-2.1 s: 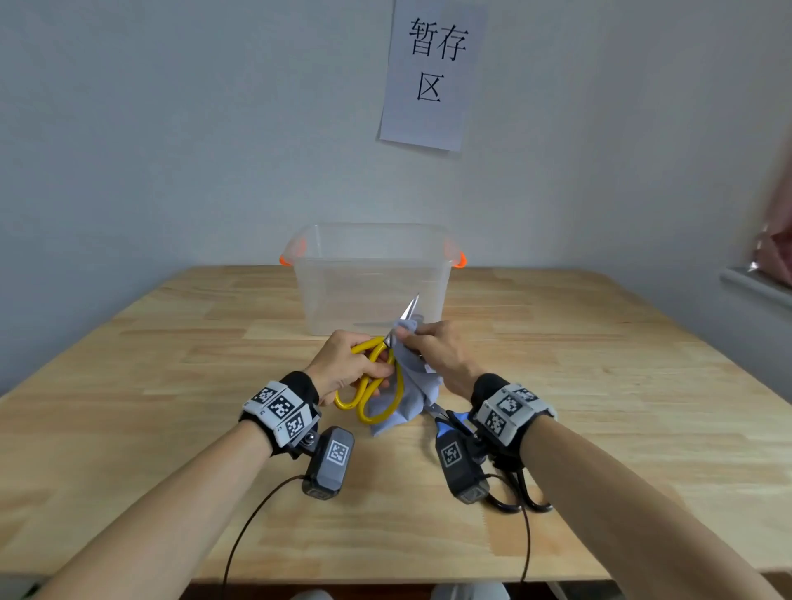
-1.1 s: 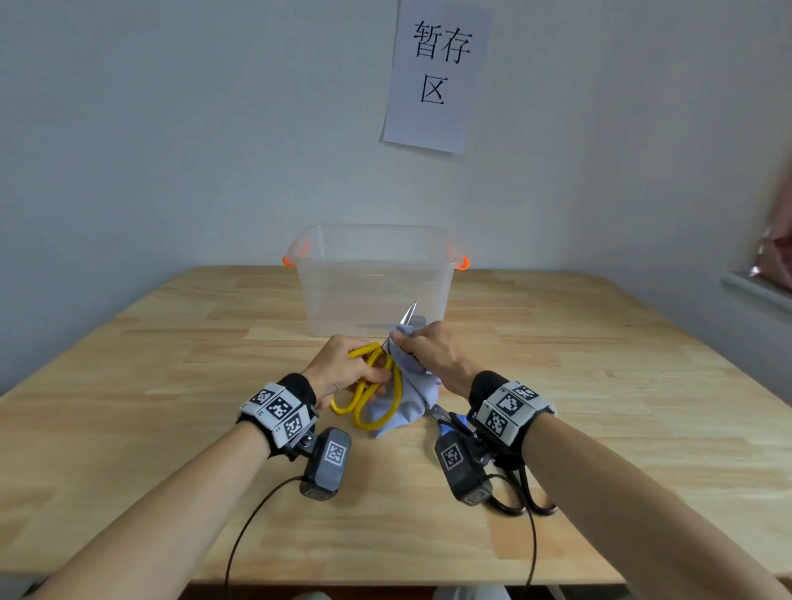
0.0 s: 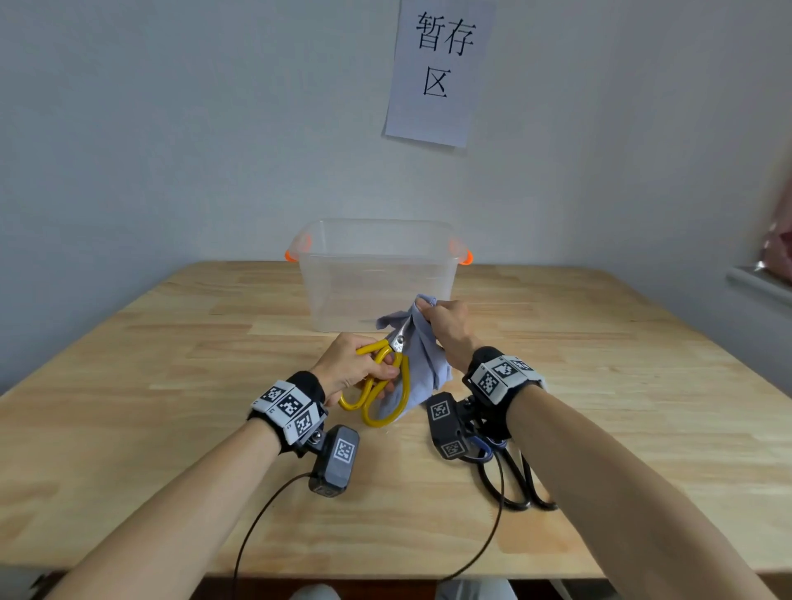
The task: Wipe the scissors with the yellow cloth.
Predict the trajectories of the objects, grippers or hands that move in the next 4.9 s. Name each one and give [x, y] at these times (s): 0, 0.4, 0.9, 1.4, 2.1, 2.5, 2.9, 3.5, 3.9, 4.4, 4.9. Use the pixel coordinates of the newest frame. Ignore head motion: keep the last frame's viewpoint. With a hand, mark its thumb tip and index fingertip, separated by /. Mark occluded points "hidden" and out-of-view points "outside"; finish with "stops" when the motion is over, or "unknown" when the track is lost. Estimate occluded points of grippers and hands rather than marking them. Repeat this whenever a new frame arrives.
yellow-handled scissors: [389, 360] [379, 364] [382, 362] [383, 362] [388, 361] [382, 363] [374, 370] [382, 347] [391, 355] stops
gray-lavender cloth: [423, 356] [419, 356] [420, 369] [420, 373] [420, 368] [416, 367] [424, 354] [413, 377] stops
left hand: [393, 374]/[389, 369] [384, 382]/[379, 375] [386, 377]/[381, 370] [388, 377]/[383, 371] [391, 377]/[388, 369] [384, 377]/[383, 371] [374, 386]/[373, 379] [386, 369]/[382, 362] [394, 374]/[391, 367] stops
right hand: [414, 304]/[411, 321] [428, 307]/[421, 314] [412, 316]/[416, 332] [411, 338]/[410, 344] [411, 307]/[421, 326] [417, 310]/[417, 320] [443, 302]/[439, 315] [398, 331]/[393, 338] [403, 317]/[406, 342] [397, 320]/[400, 343] [396, 323]/[397, 347]

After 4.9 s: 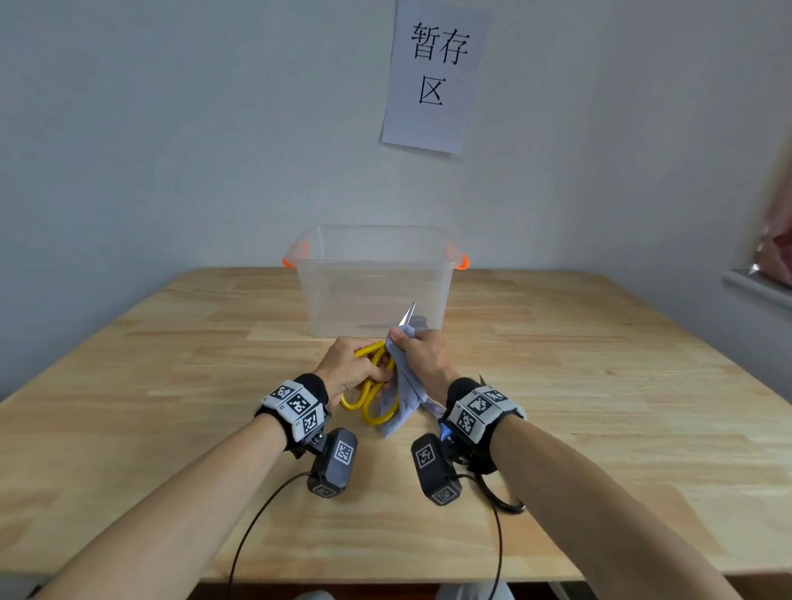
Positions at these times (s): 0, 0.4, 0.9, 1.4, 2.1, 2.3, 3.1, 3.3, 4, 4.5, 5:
yellow-handled scissors: [382, 360] [382, 362] [380, 363] [380, 341] [394, 349] [394, 354] [392, 349] [387, 342] [383, 361] stops
gray-lavender cloth: [406, 385] [408, 383] [419, 357] [409, 390] [419, 379] [420, 381] [422, 388] [420, 389] [418, 387] [426, 376] [425, 375]
left hand: [387, 379]/[382, 371] [386, 378]/[379, 373] [384, 382]/[382, 373] [388, 351]/[378, 340] [400, 348]/[383, 344] [402, 350]/[384, 345] [431, 356]/[401, 362] [417, 344]/[398, 353] [391, 362]/[392, 359] [398, 360]/[402, 357] [398, 371]/[389, 359]
right hand: [392, 328]/[394, 351] [392, 325]/[397, 349] [427, 305]/[422, 325] [406, 345]/[407, 367] [412, 332]/[405, 345] [406, 331]/[406, 351] [428, 336]/[421, 354] [428, 334]/[430, 367] [434, 345]/[452, 349] [433, 319]/[443, 333] [415, 330]/[427, 345]

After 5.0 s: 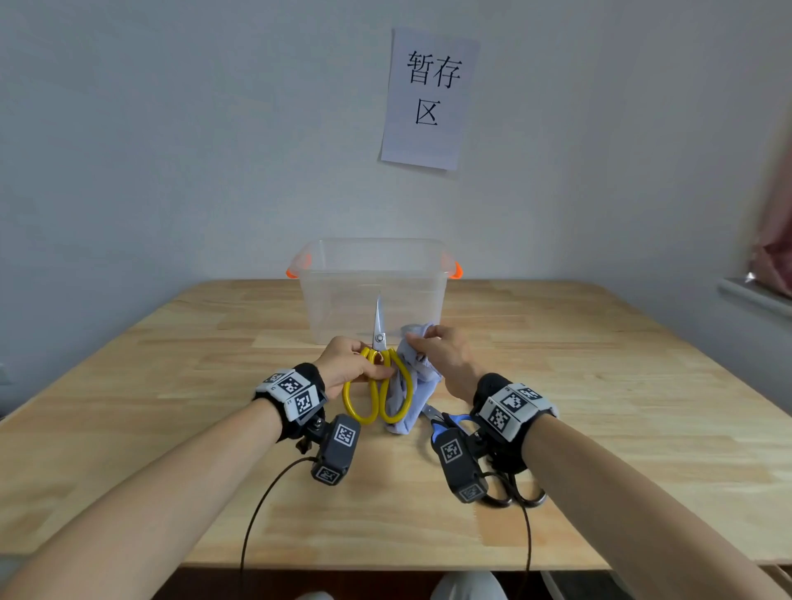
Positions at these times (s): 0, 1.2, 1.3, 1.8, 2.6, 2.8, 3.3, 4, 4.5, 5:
yellow-handled scissors: [379, 359] [392, 369] [391, 371] [387, 365] [386, 360] [387, 358] [385, 362] [381, 362] [380, 353] [375, 354]
gray-lavender cloth: [417, 377] [416, 387] [415, 389] [409, 392] [411, 386] [411, 390] [410, 385] stops
left hand: [392, 373]/[384, 362] [402, 377]/[394, 372] [401, 377]/[392, 372] [391, 390]/[400, 372] [385, 383]/[388, 370] [389, 383]/[392, 367] [380, 387]/[384, 373] [378, 391]/[383, 374] [374, 381]/[379, 364] [374, 380]/[376, 365]
right hand: [408, 335]/[419, 349] [391, 346]/[402, 366] [391, 346]/[407, 367] [388, 342]/[401, 360] [393, 346]/[390, 355] [390, 334]/[394, 353] [399, 350]/[401, 359] [397, 351]/[406, 363] [405, 341]/[409, 350] [398, 349]/[388, 353]

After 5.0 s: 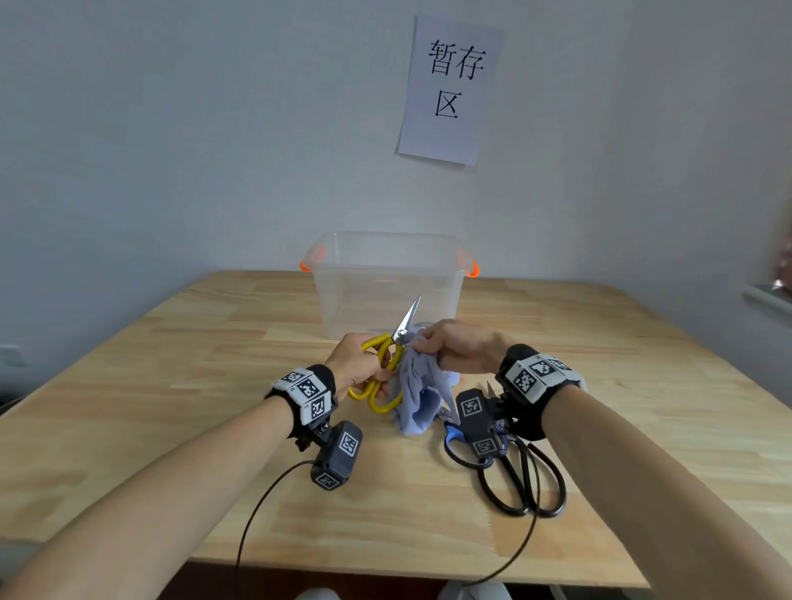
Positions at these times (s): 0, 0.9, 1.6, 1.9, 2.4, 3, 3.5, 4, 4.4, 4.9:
left hand: [388, 378]/[391, 364] [390, 382]/[395, 366] [401, 382]/[409, 367] [398, 386]/[404, 370] [397, 379]/[400, 364] [395, 369]/[399, 353] [400, 373]/[401, 359] stops
right hand: [413, 348]/[403, 352] [405, 343]/[413, 328] [407, 330]/[412, 357] [405, 341]/[410, 362] [423, 330]/[408, 347] [422, 341]/[430, 360] [422, 322]/[421, 338] [403, 332]/[417, 331] [405, 326]/[408, 344] [405, 334]/[406, 346]

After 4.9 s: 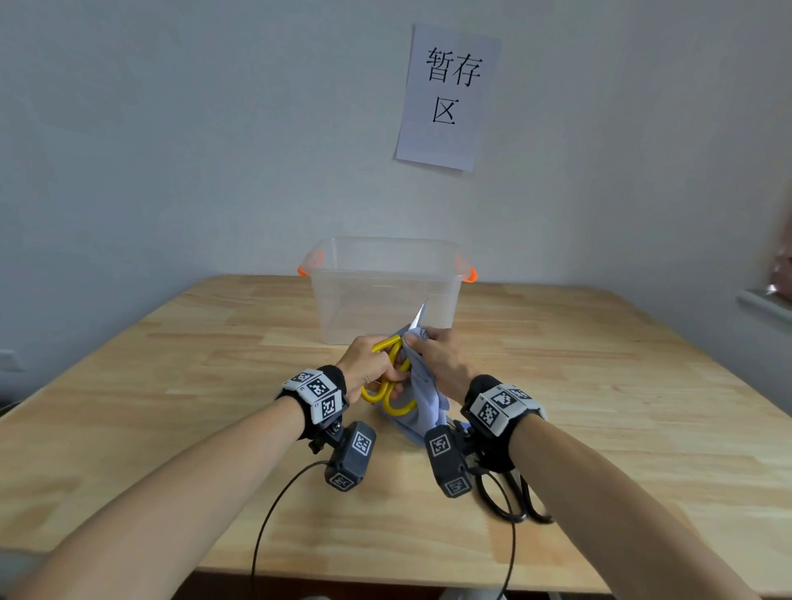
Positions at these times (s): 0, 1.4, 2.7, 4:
yellow-handled scissors: [398, 355] [402, 364] [391, 366] [395, 371]
left hand: [395, 380]/[403, 367] [403, 389]/[410, 372] [385, 392]/[391, 376] [393, 400]/[400, 384]

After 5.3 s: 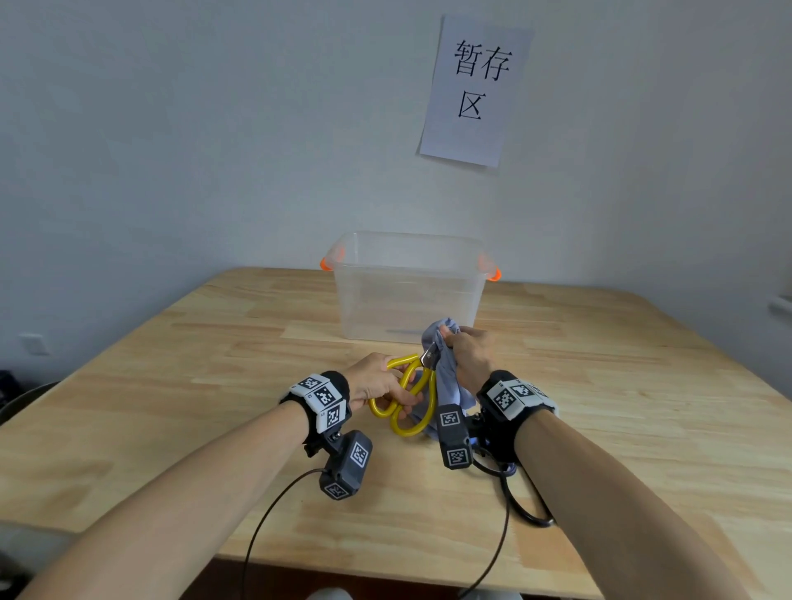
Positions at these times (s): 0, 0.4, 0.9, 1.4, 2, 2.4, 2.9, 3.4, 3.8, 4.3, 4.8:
yellow-handled scissors: [416, 374] [405, 376] [397, 372] [408, 370] [412, 371] [417, 373] [416, 370] [416, 377] [408, 369] stops
gray-lavender cloth: [445, 375] [444, 375] [446, 381] [442, 399] [444, 392] [444, 397] [441, 393] [452, 377] [442, 396] stops
left hand: [416, 409]/[420, 389] [400, 411]/[404, 390] [391, 402]/[395, 386] [401, 399]/[406, 384] [409, 398]/[412, 384] [416, 400]/[418, 385] [415, 398]/[418, 382] [412, 409]/[417, 390] [409, 399]/[408, 384] stops
right hand: [442, 331]/[440, 339] [438, 329]/[436, 338] [450, 330]/[454, 331] [427, 360]/[413, 353] [428, 340]/[423, 354] [429, 340]/[422, 361] [428, 328]/[422, 353] [464, 331]/[453, 341] [433, 350]/[423, 354] [429, 345]/[420, 356] [423, 347]/[422, 360]

